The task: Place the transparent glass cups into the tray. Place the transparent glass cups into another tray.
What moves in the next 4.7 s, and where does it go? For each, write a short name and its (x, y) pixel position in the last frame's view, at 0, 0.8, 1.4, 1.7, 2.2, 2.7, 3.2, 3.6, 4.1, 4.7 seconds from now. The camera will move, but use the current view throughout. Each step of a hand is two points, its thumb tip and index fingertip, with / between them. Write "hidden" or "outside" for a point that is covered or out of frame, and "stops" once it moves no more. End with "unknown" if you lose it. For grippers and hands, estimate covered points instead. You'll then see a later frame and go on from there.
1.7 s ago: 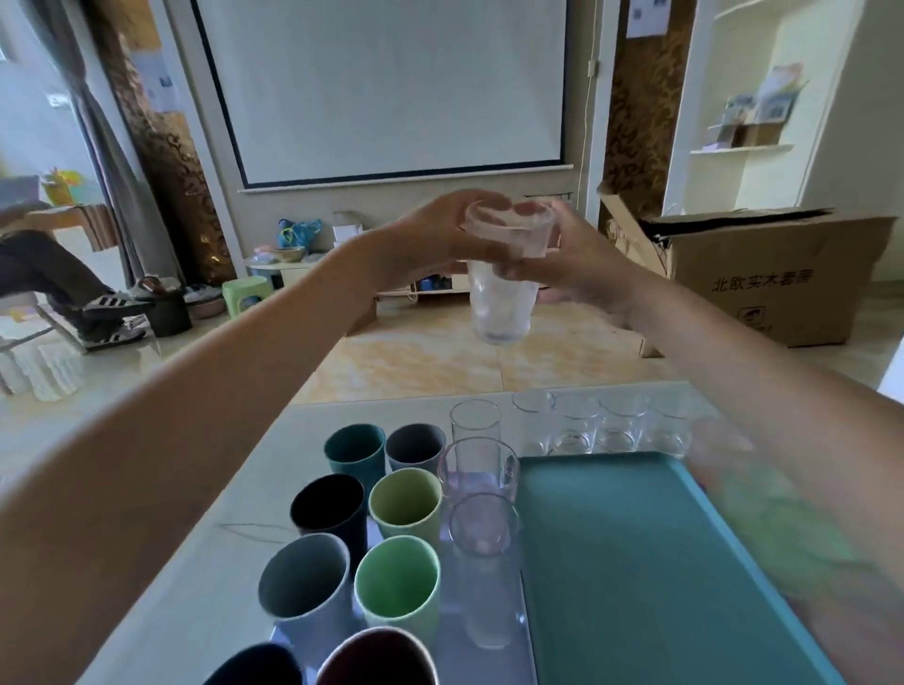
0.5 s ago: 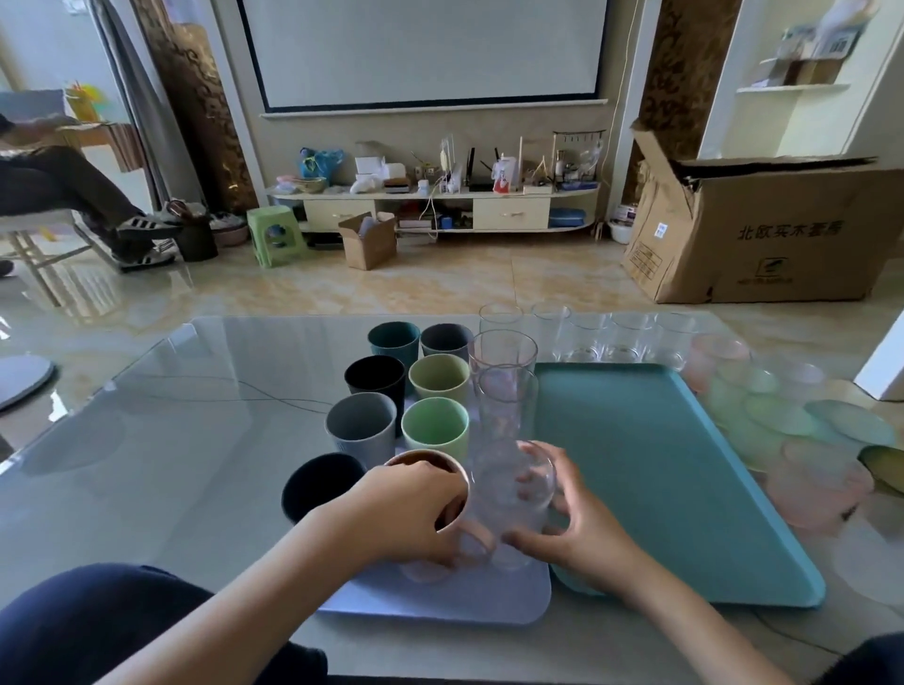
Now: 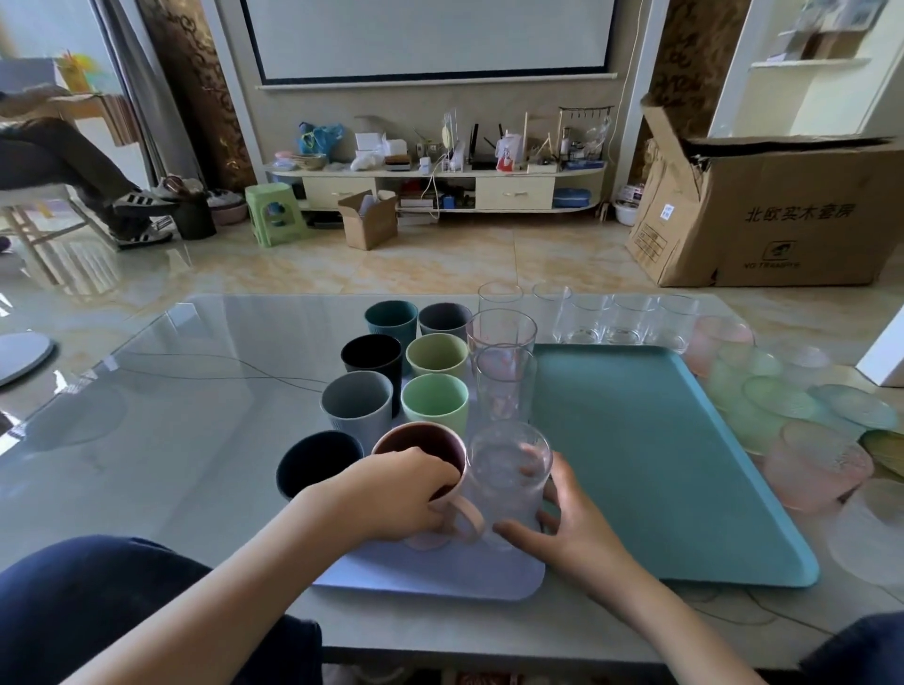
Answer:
tall translucent tumbler: (508, 480) (515, 480) (454, 420) (445, 411) (431, 411) stops
pink mug: (421, 480) (425, 481) (377, 426) (369, 417) (361, 417) stops
lavender tray: (431, 466) (426, 464) (381, 415) (374, 403) (369, 409) stops
teal tray: (647, 449) (647, 449) (647, 449) (647, 449) (647, 449) (635, 449) (592, 452) stops
clear glass cup: (551, 312) (551, 312) (551, 312) (551, 312) (551, 312) (551, 312) (551, 312) (551, 312) (551, 312) (521, 317)
left hand: (452, 515)/(434, 504) (297, 517)/(294, 534) (264, 462)/(268, 478) (256, 455)/(252, 473) (249, 357)/(254, 374) (553, 486)/(572, 451) (499, 482)/(528, 447) (488, 452)/(506, 431) (486, 449)/(520, 415) (489, 448)/(520, 416)
right hand: (489, 527)/(513, 444) (528, 556)/(539, 577) (474, 490)/(476, 496) (463, 471)/(470, 483) (627, 471)/(618, 445) (702, 497)/(690, 449) (649, 493)/(638, 450) (632, 443)/(629, 433) (514, 310)/(541, 270) (506, 321)/(510, 284)

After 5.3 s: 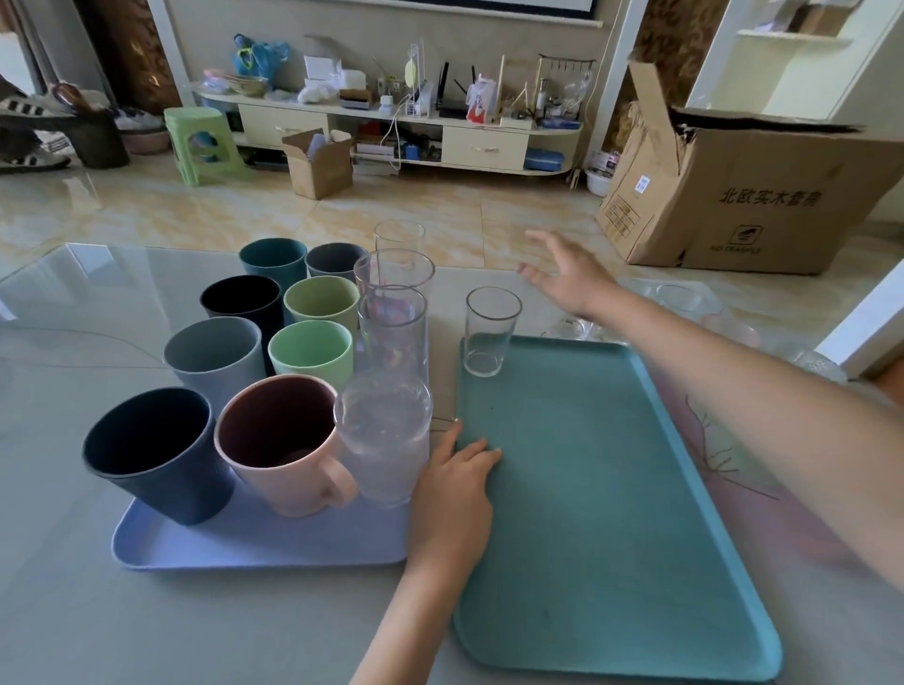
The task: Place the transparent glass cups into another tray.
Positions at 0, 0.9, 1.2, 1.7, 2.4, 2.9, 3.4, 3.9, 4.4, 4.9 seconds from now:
clear glass cup: (572, 314) (576, 299) (559, 356) (495, 396) (507, 389) stops
clear glass cup: (622, 310) (622, 310) (622, 310) (622, 310) (622, 310) (622, 310) (617, 310) (615, 309) (590, 306) (591, 289)
clear glass cup: (670, 306) (670, 306) (670, 306) (670, 306) (670, 306) (670, 306) (659, 325) (657, 324) (629, 321) (639, 306)
left hand: (457, 478)/(495, 435) (458, 477)/(496, 434) (459, 475)/(497, 436) (458, 478)/(487, 452) stops
right hand: (513, 267)/(527, 233) (563, 323)/(577, 267) (553, 384)/(551, 310) (488, 416)/(479, 346) (606, 295)/(619, 279) (664, 318)/(639, 324) (669, 307)/(639, 317) (663, 311)/(633, 318) (626, 308)/(611, 313) (629, 291)/(623, 296)

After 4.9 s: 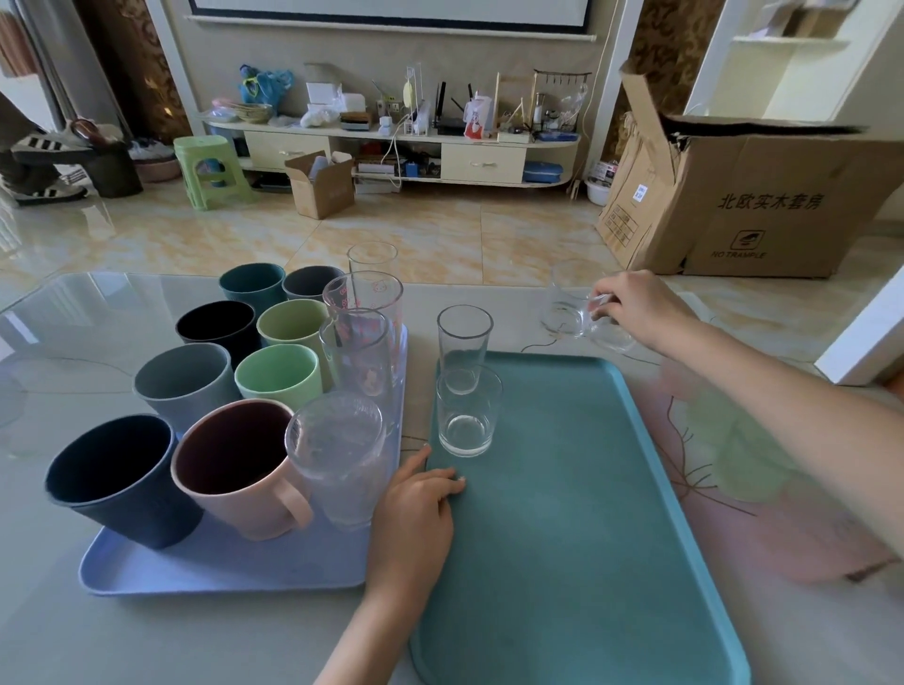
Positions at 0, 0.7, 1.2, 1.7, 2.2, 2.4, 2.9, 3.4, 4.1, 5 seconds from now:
clear glass cup: (566, 304) (541, 522) (484, 518) (471, 453) (476, 457) (476, 460) (476, 464) (471, 461) (465, 453) (465, 453)
clear glass cup: (616, 319) (626, 550) (584, 544) (581, 530) (525, 576) (490, 570) (466, 554) (466, 538) stops
left hand: (437, 489)/(461, 471) (453, 548)/(470, 459) (477, 544)/(467, 526) (478, 469)/(463, 445) (484, 469)/(466, 459) (472, 467)/(478, 453) (461, 481)/(483, 446) (440, 498)/(450, 423) (393, 585)/(417, 506) (423, 648)/(408, 632)
right hand: (602, 305)/(597, 310) (589, 497)/(571, 499) (548, 522)/(495, 455) (547, 519)/(504, 448) (500, 590)/(436, 529) (488, 587)/(421, 543) (455, 606)/(432, 545) (493, 459)/(479, 453) (648, 501)/(655, 497) (802, 463)/(802, 441)

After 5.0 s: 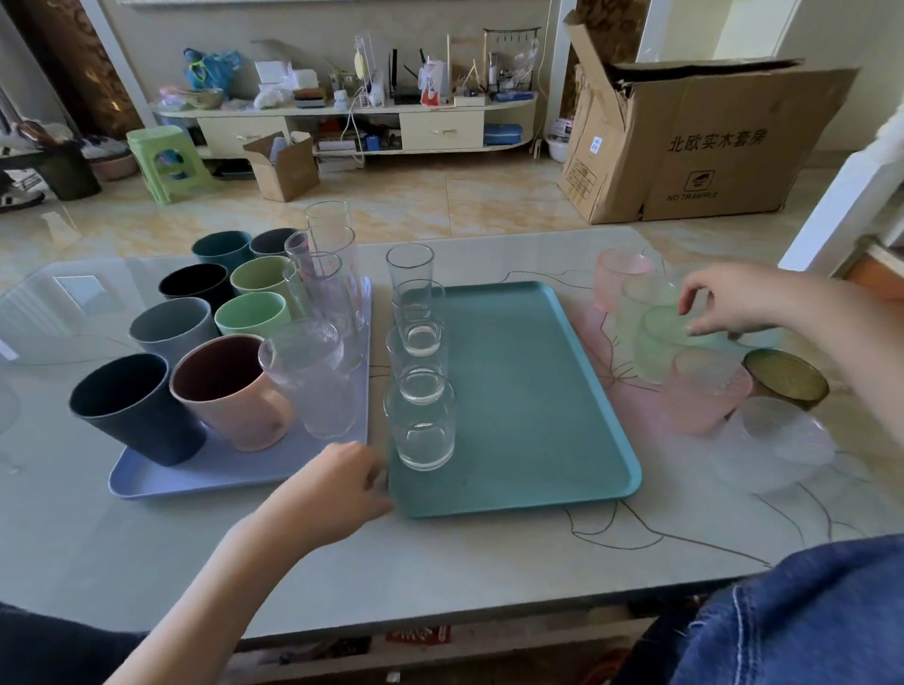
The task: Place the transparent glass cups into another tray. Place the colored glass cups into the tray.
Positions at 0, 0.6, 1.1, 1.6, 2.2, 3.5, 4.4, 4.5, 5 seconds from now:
green textured glass cup: (668, 346) (684, 330) (665, 334) (505, 255) (463, 288) (473, 277) stops
pink textured glass cup: (705, 390) (705, 390) (710, 386) (646, 360) (559, 331) (528, 315) (484, 313) stops
left hand: (391, 499)/(380, 493) (698, 322)/(701, 314) (654, 347)/(659, 354) (504, 248)/(508, 259) (470, 298)/(468, 294) (506, 323)/(497, 313) (493, 268)/(471, 282) (498, 268)/(473, 289) (489, 267)/(495, 267)
right hand: (681, 334)/(683, 318) (774, 343)/(767, 333) (697, 393)/(704, 388) (657, 360)/(676, 352) (562, 330)/(569, 321) (539, 309)/(526, 292) (652, 312)/(645, 312) (655, 309)/(643, 297) (653, 310)/(639, 300)

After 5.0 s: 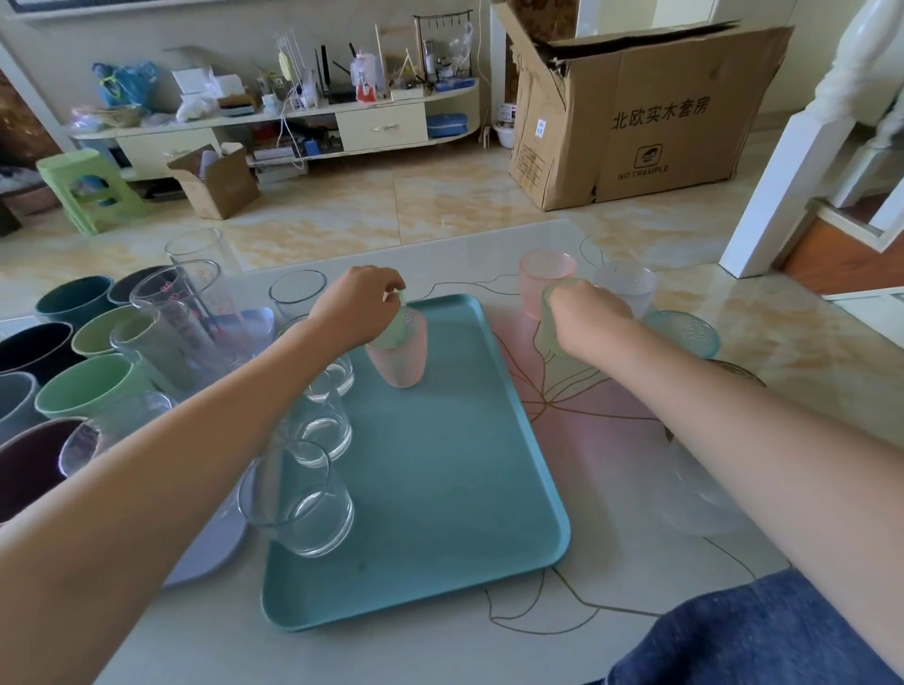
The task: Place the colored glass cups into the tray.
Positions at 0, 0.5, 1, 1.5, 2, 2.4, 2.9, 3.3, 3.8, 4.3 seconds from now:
green textured glass cup: (561, 319) (457, 335) (388, 408) (384, 402) stops
pink textured glass cup: (547, 281) (547, 281) (547, 281) (547, 281) (547, 277) (535, 299) (437, 450) (401, 510) (394, 504) (393, 505)
frosted white glass cup: (624, 288) (624, 288) (624, 288) (621, 294) (617, 299) (602, 315) (549, 354) (498, 452) (489, 480) (493, 480)
amber textured glass cup: (734, 379) (734, 379) (734, 379) (734, 379) (734, 379) (734, 379) (734, 379) (734, 379) (734, 379) (726, 424)
left hand: (389, 291)/(400, 288) (379, 310)/(376, 308) (365, 317)/(360, 310) (469, 265)/(472, 251) (526, 288)/(529, 271) (526, 296)/(534, 293) (427, 447)/(422, 451) (392, 526)/(392, 531) (404, 526)/(399, 514) (534, 392)/(546, 392)
right hand: (577, 323)/(564, 311) (485, 330)/(475, 337) (426, 395)/(407, 395) (555, 297)/(548, 282) (629, 303)/(615, 278) (618, 306)/(606, 307) (561, 345)/(560, 345) (520, 455)/(522, 467) (506, 519)/(508, 503) (675, 389)/(690, 383)

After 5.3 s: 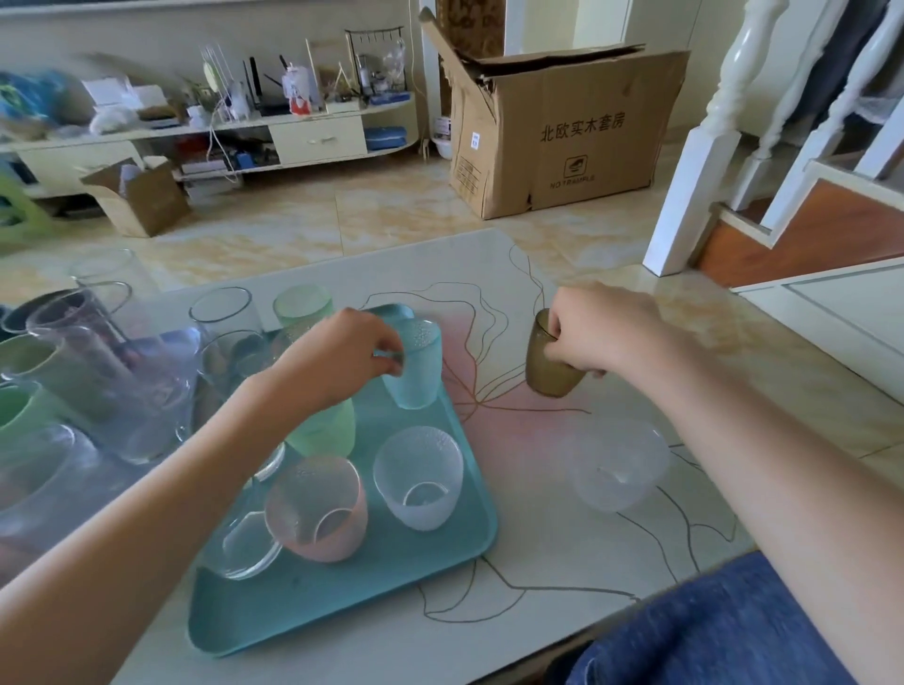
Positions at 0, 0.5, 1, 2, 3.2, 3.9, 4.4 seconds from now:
blue textured glass cup: (411, 363) (399, 391) stops
amber textured glass cup: (557, 356) (400, 292) (386, 322) (369, 338) stops
frosted white glass cup: (617, 462) (617, 462) (617, 462) (617, 462) (373, 259) (378, 285) (369, 280)
left hand: (399, 368)/(399, 367) (371, 337)/(376, 311) (371, 321)/(373, 315) (501, 387)/(559, 359) (372, 263)/(363, 267) (383, 287)/(372, 295) (374, 280)/(365, 289)
right hand: (571, 339)/(576, 342) (414, 290)/(434, 306) (422, 298)/(405, 289) (555, 374)/(556, 358) (547, 360)/(529, 373) (515, 375)/(501, 389) (396, 312)/(410, 293)

